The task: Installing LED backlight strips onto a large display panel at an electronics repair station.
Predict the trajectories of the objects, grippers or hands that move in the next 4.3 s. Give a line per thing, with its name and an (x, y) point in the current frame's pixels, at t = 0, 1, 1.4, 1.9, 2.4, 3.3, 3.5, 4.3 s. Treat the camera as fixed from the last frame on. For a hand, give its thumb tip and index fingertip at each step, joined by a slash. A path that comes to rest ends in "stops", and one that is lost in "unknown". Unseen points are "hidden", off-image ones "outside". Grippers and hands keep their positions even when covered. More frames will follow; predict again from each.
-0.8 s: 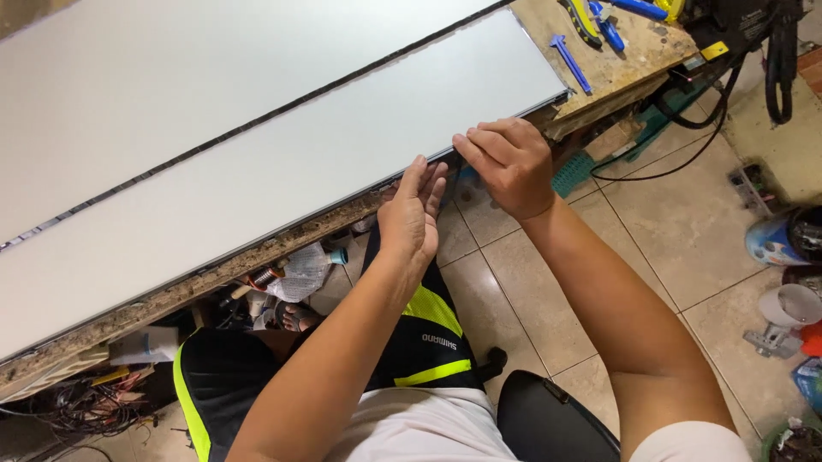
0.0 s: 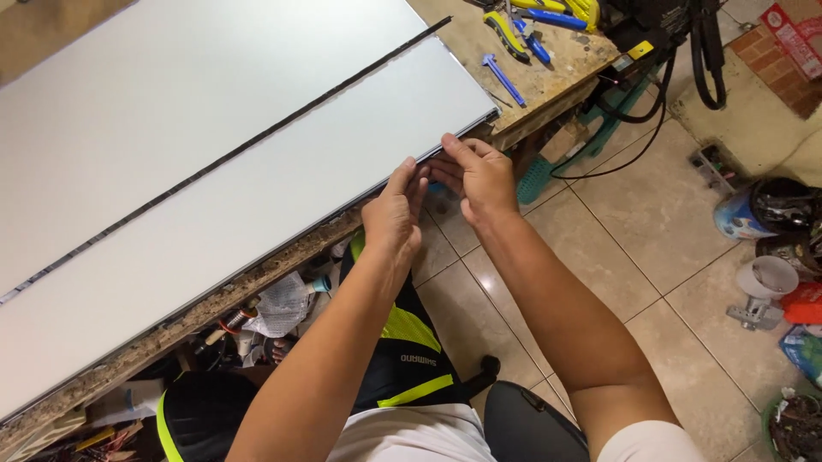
left hand: (415, 155)/(415, 167) (420, 149)/(416, 160) (424, 146)/(419, 165) (418, 149)/(417, 170) (438, 170)/(428, 190) (466, 140)/(470, 128) (466, 141)/(474, 126) (435, 170)/(442, 144)
right hand: (444, 133)/(450, 149) (464, 119)/(473, 127) (459, 125)/(465, 131) (471, 111)/(471, 127) (510, 102)/(482, 125) (493, 115)/(488, 120) (484, 116)/(490, 117) (472, 112)/(484, 110)

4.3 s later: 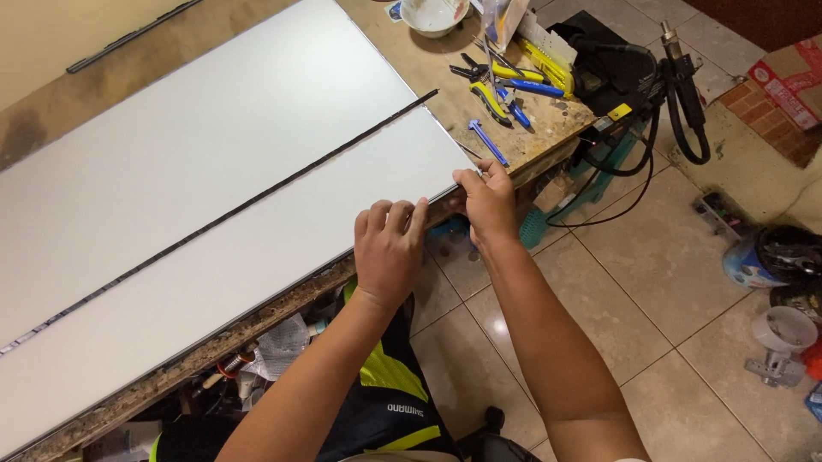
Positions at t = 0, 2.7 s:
large white display panel: (205, 205) (155, 230)
left hand: (420, 221)/(425, 199) outside
right hand: (456, 169)/(469, 166) (432, 97)/(441, 92)

